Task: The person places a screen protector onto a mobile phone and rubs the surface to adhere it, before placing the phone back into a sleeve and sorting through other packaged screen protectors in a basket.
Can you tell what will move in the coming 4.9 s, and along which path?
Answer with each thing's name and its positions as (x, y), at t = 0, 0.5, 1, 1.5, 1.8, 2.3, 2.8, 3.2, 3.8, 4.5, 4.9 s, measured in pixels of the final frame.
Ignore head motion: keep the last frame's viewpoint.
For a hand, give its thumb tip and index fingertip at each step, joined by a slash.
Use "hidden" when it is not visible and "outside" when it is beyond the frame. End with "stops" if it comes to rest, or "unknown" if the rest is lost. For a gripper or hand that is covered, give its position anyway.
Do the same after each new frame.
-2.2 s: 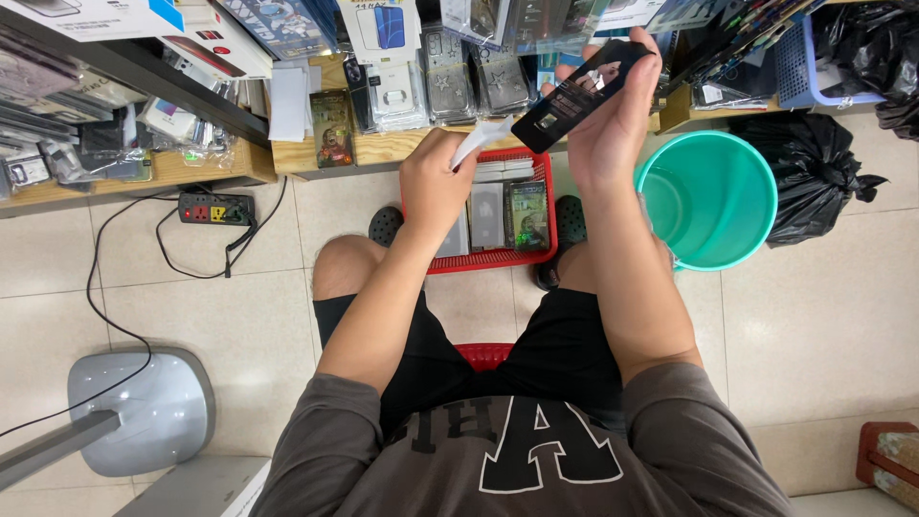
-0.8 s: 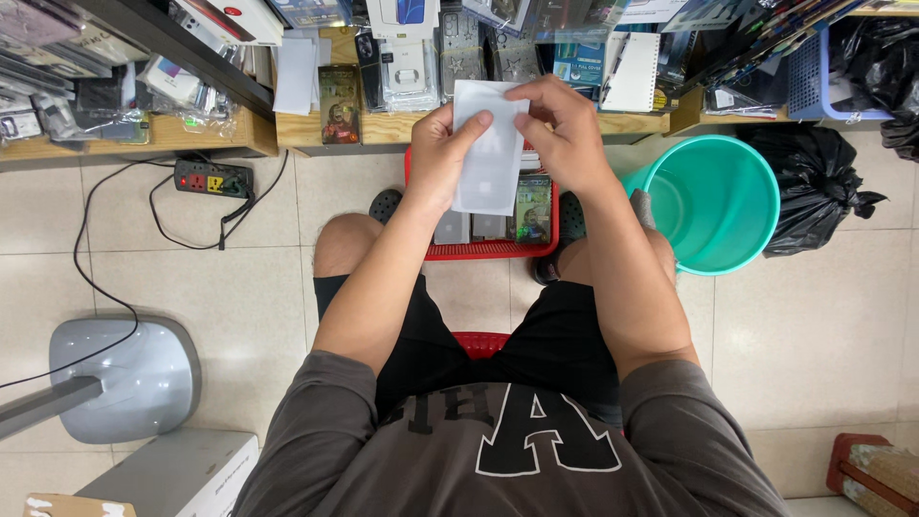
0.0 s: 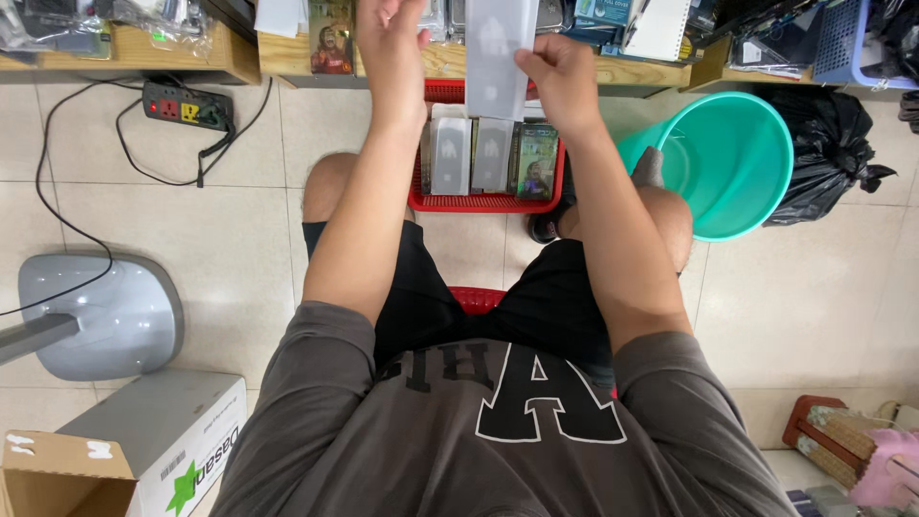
translucent white sleeve: (500, 55) (451, 160) (450, 162) (450, 162) (450, 162) (450, 162) (450, 162) (450, 162) (450, 162) (450, 162) hidden
black screen protector with gorilla print: hidden hidden hidden hidden hidden hidden hidden (469, 1) (479, 9) (496, 35) (567, 108)
translucent white sleeve: (492, 155) (492, 155) (492, 155) (497, 149) (494, 135) (499, 47) (465, 24) (475, 27) (483, 38) (496, 82) (556, 165)
left hand: outside (427, 5)/outside outside (435, 16)/outside (424, 16)/outside (486, 5)/(490, 2) outside (457, 1)/(454, 18) (471, 8)/(456, 35) (483, 50)/(537, 35) (543, 131)/(597, 124)
right hand: (516, 57)/(515, 67) (465, 167)/(476, 176) (484, 165)/(504, 162) (482, 175)/(499, 180) (491, 151)/(500, 154) (501, 93)/(501, 90) (471, 109)/(475, 107) (480, 103)/(484, 97) (490, 107)/(492, 114) (565, 94)/(537, 80) (643, 63)/(585, 13)

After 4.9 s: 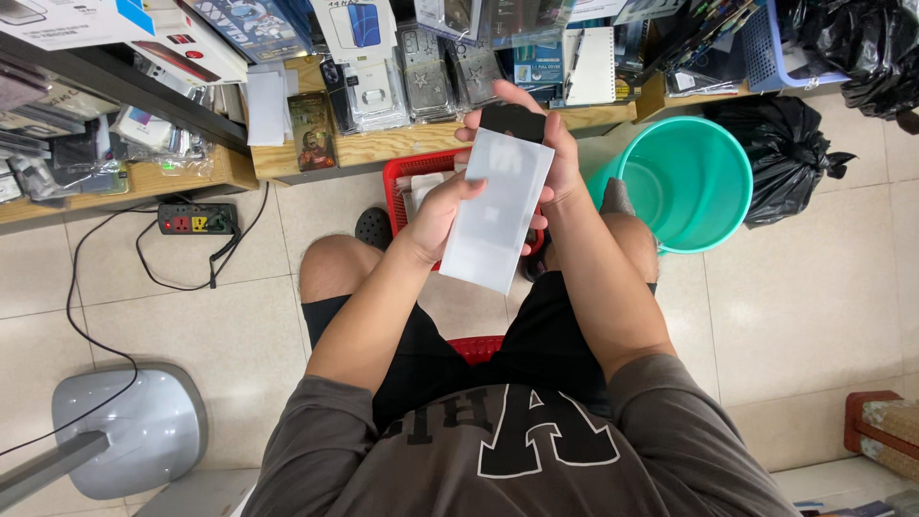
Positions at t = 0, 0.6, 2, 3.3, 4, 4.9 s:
black screen protector with gorilla print: (504, 161) (527, 129) (463, 166) (454, 159) (410, 140) (467, 172)
translucent white sleeve: (495, 210) (491, 209) (459, 176) (449, 170) (411, 150) (461, 179)
left hand: (484, 184)/(534, 169) (473, 150)/(536, 166) (432, 131)/(487, 134) (417, 129)/(474, 126) (368, 114)/(427, 95) (438, 146)/(474, 126)
right hand: (555, 114)/(501, 85) (592, 73)/(547, 46) (515, 131)/(465, 107) (489, 163)/(476, 100) (431, 267)/(399, 215) (471, 181)/(464, 103)

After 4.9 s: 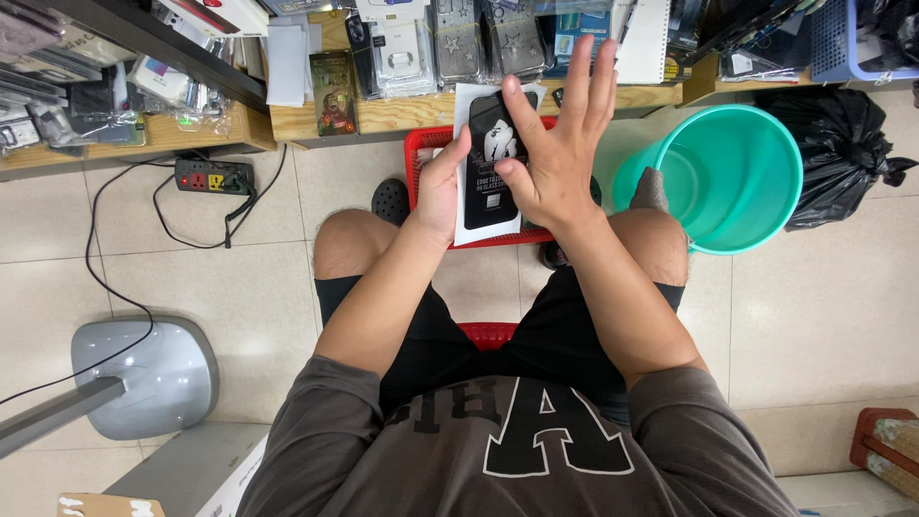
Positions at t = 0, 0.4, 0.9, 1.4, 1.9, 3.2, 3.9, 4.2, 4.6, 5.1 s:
black screen protector with gorilla print: (497, 158) (451, 131) (442, 134) (473, 156) (488, 161) (488, 160) (434, 125) (427, 124) (468, 148) (499, 167)
translucent white sleeve: (490, 165) (449, 142) (440, 141) (469, 160) (483, 166) (482, 167) (432, 132) (426, 131) (465, 153) (495, 172)
left hand: (468, 127)/(509, 107) (411, 103)/(464, 71) (396, 98)/(455, 63) (437, 114)/(493, 80) (458, 122)/(520, 121) (457, 121)/(506, 98) (388, 88)/(456, 74) (381, 84)/(467, 87) (429, 106)/(498, 114) (475, 128)/(524, 137)
right hand: (501, 171)/(502, 83) (440, 252)/(415, 182) (459, 271)/(419, 217) (488, 243)/(447, 180) (501, 212)/(494, 130) (505, 166)/(527, 75) (436, 268)/(408, 205) (464, 256)/(423, 207) (508, 205)/(462, 158) (516, 196)/(497, 115)

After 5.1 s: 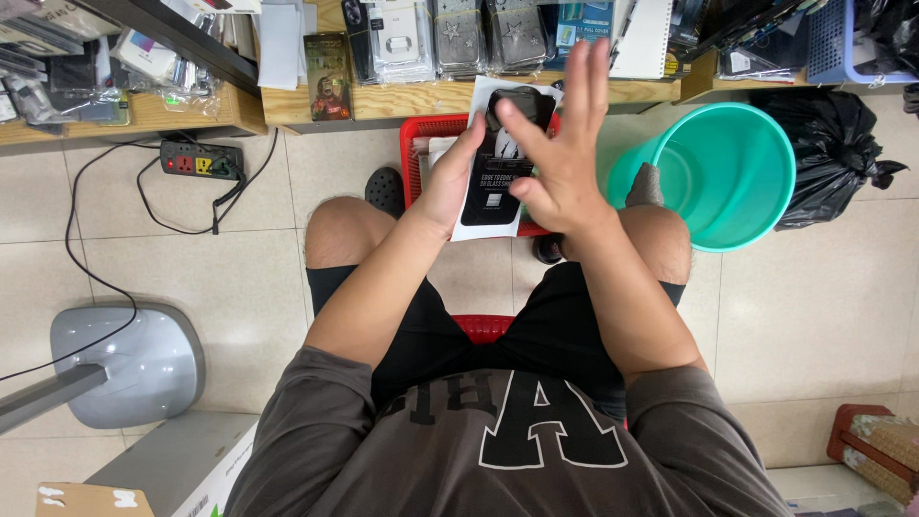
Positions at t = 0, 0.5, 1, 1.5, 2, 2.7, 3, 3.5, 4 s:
black screen protector with gorilla print: (504, 157) (494, 145) (510, 134) (592, 124) (564, 131) (558, 127) (557, 123) (553, 125) (547, 131)
translucent white sleeve: (500, 161) (488, 152) (508, 119) (453, 111) (449, 113) (460, 117) stops
left hand: (481, 116)/(530, 127) (465, 104)/(521, 96) (514, 119)/(528, 81) (448, 83)/(462, 63) (430, 75)/(464, 74) (440, 77)/(473, 78) (440, 75)/(471, 71) (444, 75)/(471, 71) (450, 74)/(491, 65)
right hand: (522, 186)/(506, 102) (524, 148)/(545, 58) (518, 115)/(542, 62) (662, 66)/(615, 19) (623, 68)/(571, 38) (616, 62)/(567, 32) (614, 57)/(562, 27) (612, 61)/(557, 27) (600, 65)/(546, 42)

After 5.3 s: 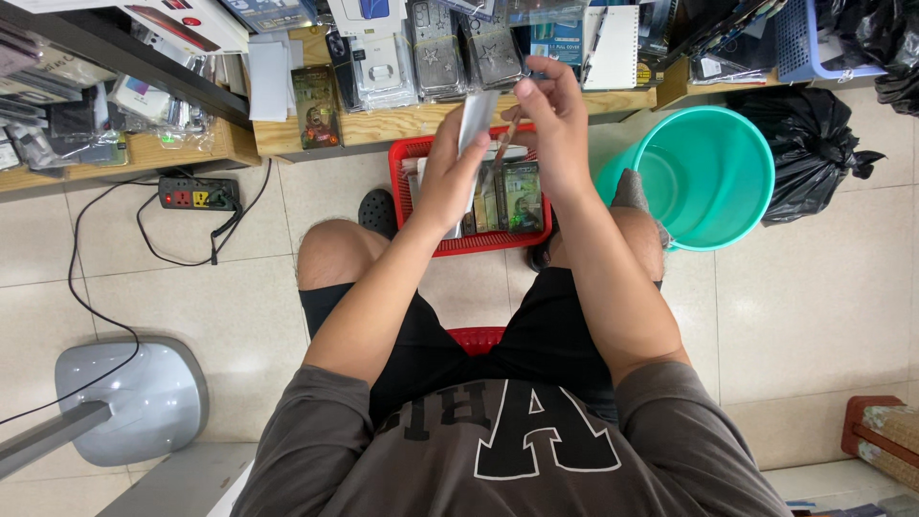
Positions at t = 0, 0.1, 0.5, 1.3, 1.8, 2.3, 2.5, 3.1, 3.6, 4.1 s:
black screen protector with gorilla print: (505, 141) (507, 125) (494, 130) (421, 104) (485, 141) (435, 118) (431, 124) (483, 157) (494, 160) (492, 156)
translucent white sleeve: (471, 144) (490, 143) (480, 169) (426, 162) (468, 180) (433, 171) (430, 175) (466, 197) (478, 198) (472, 193)
left hand: (486, 131)/(481, 96) (503, 140)/(501, 111) (462, 120)/(514, 127) (380, 102)/(450, 98) (458, 135)/(491, 123) (398, 107)/(459, 103) (394, 114)/(459, 111) (448, 149)/(504, 141) (469, 150)/(505, 127) (457, 142)/(519, 151)
right hand: (525, 82)/(525, 63) (505, 90)/(520, 75) (544, 103)/(517, 42) (456, 208)/(422, 183) (477, 180)/(472, 94) (431, 249)/(403, 199) (448, 262)/(411, 220) (501, 218)/(461, 146) (488, 193)/(485, 101) (573, 116)/(533, 56)

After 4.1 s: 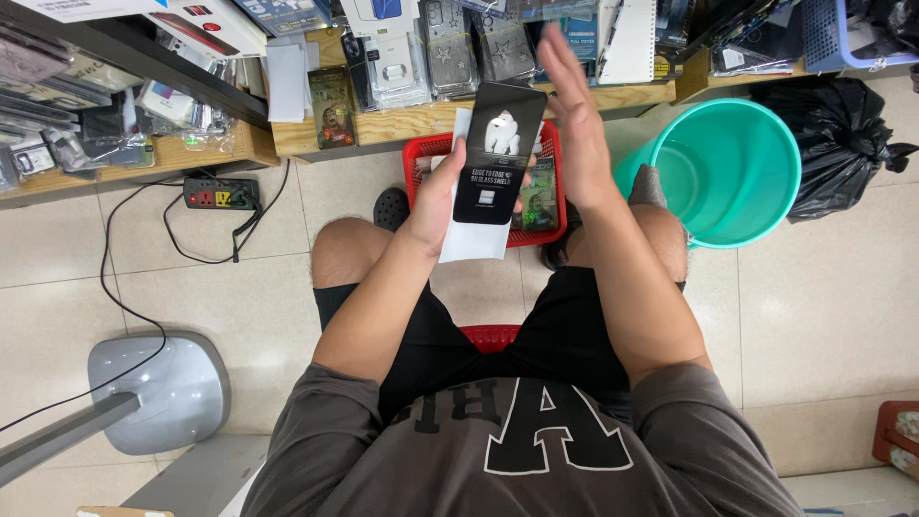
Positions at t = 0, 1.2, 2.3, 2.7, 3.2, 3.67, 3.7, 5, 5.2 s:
black screen protector with gorilla print: (498, 152) (592, 105) hidden hidden hidden hidden hidden hidden hidden
translucent white sleeve: (478, 190) (506, 196) (484, 170) (462, 144) (458, 128) (464, 200) (465, 203) hidden hidden
stack of white sleeved screen protectors: (446, 199) (446, 199) (446, 199) (446, 199) (446, 199) (446, 199) (446, 199) (439, 127) (413, 99)
left hand: (463, 139)/(525, 147) (519, 180)/(515, 179) (483, 129)/(483, 133) (445, 102)/(454, 104) (434, 89)/(435, 81) (349, 83)/(341, 65) (351, 83)/(344, 66) (380, 84)/(353, 60) (426, 98)/(420, 67)
right hand: (575, 111)/(536, 52) (665, 50)/(592, 26) (527, 103)/(487, 115) (485, 131)/(489, 139) (482, 139)/(482, 143) (479, 199)/(483, 202) (479, 203)/(485, 205) (428, 147)/(473, 92) (407, 121)/(435, 28)

